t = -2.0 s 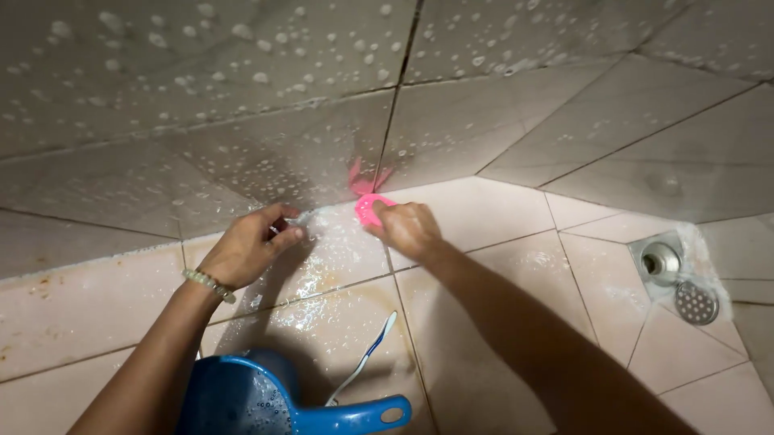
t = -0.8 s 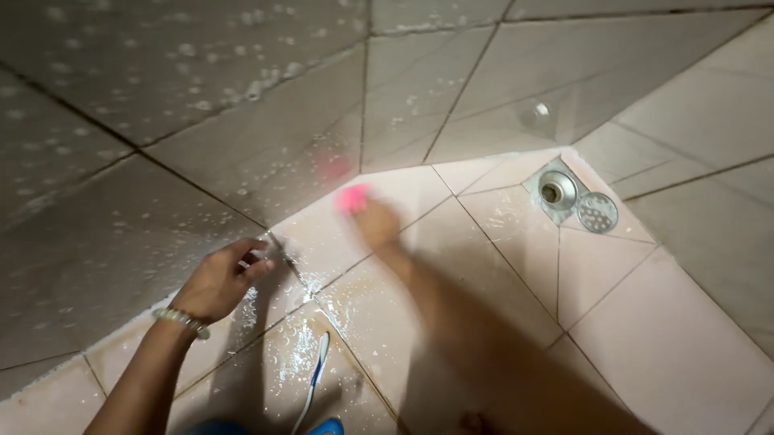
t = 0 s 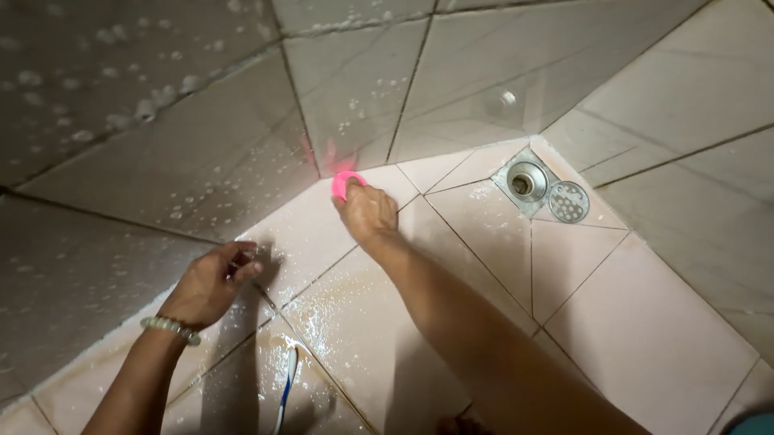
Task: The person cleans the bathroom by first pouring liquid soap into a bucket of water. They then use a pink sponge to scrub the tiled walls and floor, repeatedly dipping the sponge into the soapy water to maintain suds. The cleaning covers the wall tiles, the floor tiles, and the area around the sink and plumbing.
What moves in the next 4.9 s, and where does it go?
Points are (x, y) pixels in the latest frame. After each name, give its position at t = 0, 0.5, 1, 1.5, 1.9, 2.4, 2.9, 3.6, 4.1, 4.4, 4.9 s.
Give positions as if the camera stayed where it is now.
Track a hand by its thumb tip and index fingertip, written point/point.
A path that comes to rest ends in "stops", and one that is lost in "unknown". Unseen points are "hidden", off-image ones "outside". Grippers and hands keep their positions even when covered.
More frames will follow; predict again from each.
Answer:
pink scrub brush: (350, 188) (450, 165) (491, 192) (512, 193) (526, 219) (325, 349) (316, 274) (140, 345) (217, 333) outside outside
blue plastic water dipper: outside outside outside outside outside outside outside outside (128, 401) (62, 347) (71, 317)
left hand: (254, 265)/(248, 248) (264, 260)/(262, 246) (257, 268)/(252, 252) (259, 271)/(252, 256) (255, 280)/(247, 264) (255, 271)/(248, 256) (236, 281)/(231, 267) (156, 352)/(146, 326) (214, 353)/(205, 329) (5, 309)/outside outside
right hand: (358, 192)/(373, 191) (439, 175)/(453, 174) (467, 206)/(481, 203) (488, 202)/(509, 203) (491, 231)/(509, 232) (334, 320)/(352, 304) (321, 286)/(321, 273) (110, 325)/(159, 336) (192, 356)/(214, 363) (155, 297)/(185, 304) (168, 271)/(192, 280)

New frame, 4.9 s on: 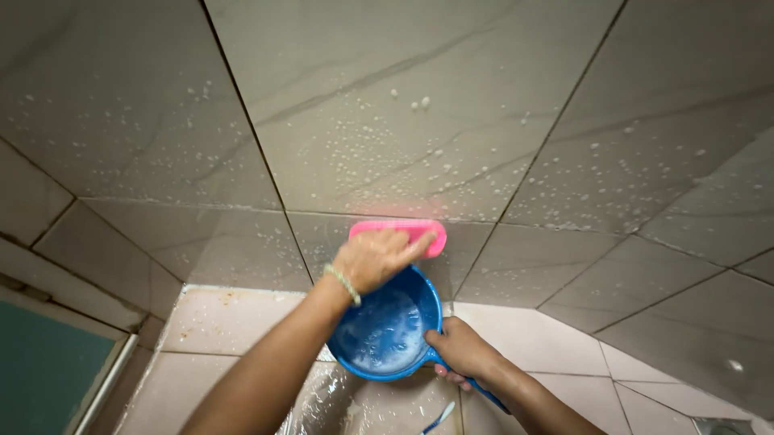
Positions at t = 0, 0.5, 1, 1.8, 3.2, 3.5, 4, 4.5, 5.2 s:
pink scrub brush: (398, 237) (444, 250) (466, 249) outside outside outside outside outside (702, 370)
blue plastic water dipper: (385, 324) (403, 314) (422, 328) (499, 319) (614, 336) (594, 343) (595, 347) (648, 364) (719, 344)
left hand: (411, 235)/(442, 214) (460, 253)/(496, 235) (483, 257)/(519, 240) outside outside outside outside outside (694, 350)/(701, 353)
right hand: (428, 333)/(430, 348) (441, 333)/(442, 349) (458, 341)/(463, 360) (540, 372)/(535, 378) (608, 380)/(601, 398) (591, 380)/(587, 397) (594, 381)/(586, 393) (631, 400)/(623, 410) (694, 392)/(692, 419)

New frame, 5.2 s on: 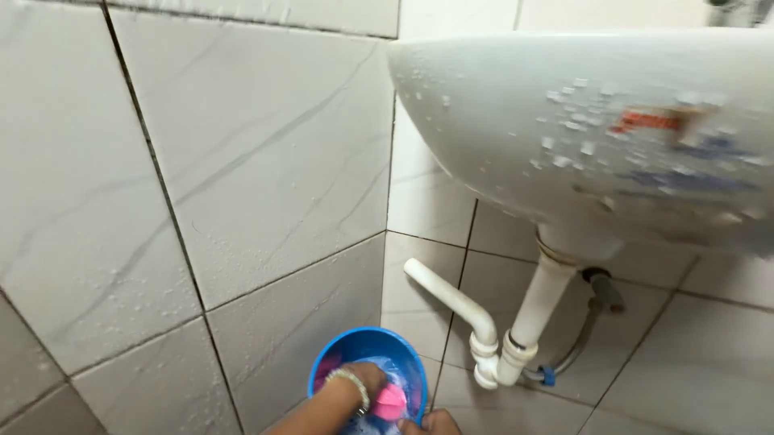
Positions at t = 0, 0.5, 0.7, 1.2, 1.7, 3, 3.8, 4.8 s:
pink scrub brush: (386, 401) (412, 295) (398, 156) (362, 111) (388, 167) (364, 140) (362, 116) (384, 164)
blue plastic water dipper: (368, 382) (390, 351) (361, 331) (329, 327) (330, 339) (349, 332) (354, 328) (344, 342)
left hand: (369, 399)/(376, 392) (395, 318)/(402, 291) (379, 171)/(382, 145) (352, 136)/(346, 100) (365, 171)/(379, 144) (385, 155)/(362, 142) (388, 142)/(370, 124) (375, 181)/(383, 154)
right hand: (401, 416)/(419, 429) (429, 369)/(441, 384) (415, 345)/(434, 357) (378, 323)/(403, 336) (381, 333)/(407, 343) (389, 341)/(413, 342) (388, 359)/(407, 354) (393, 377)/(409, 372)

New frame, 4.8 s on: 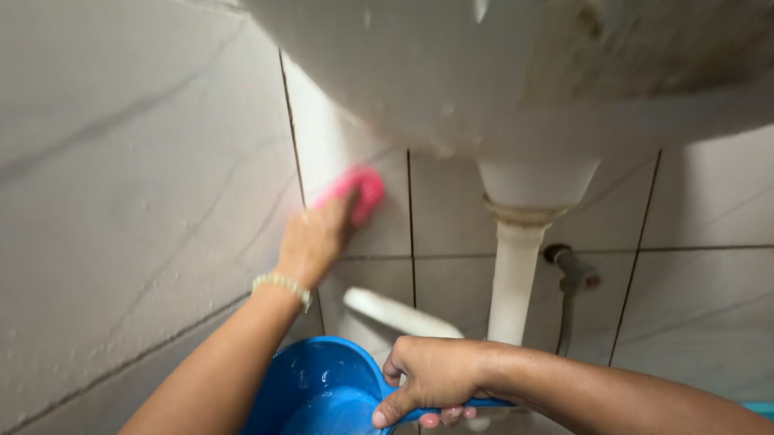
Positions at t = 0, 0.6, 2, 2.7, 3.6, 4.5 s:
pink scrub brush: (352, 198) (377, 278) (394, 269) (400, 367) (378, 315) (394, 341)
blue plastic water dipper: (322, 393) outside outside outside outside outside
white bent drain pipe: (405, 318) (405, 318) (425, 400) (416, 420) stops
left hand: (345, 216)/(349, 189) (381, 302)/(387, 271) (401, 296)/(406, 261) (405, 384)/(427, 378) (390, 329)/(407, 321) (393, 349)/(430, 347)
right hand: (378, 425)/(399, 417) outside outside outside outside outside

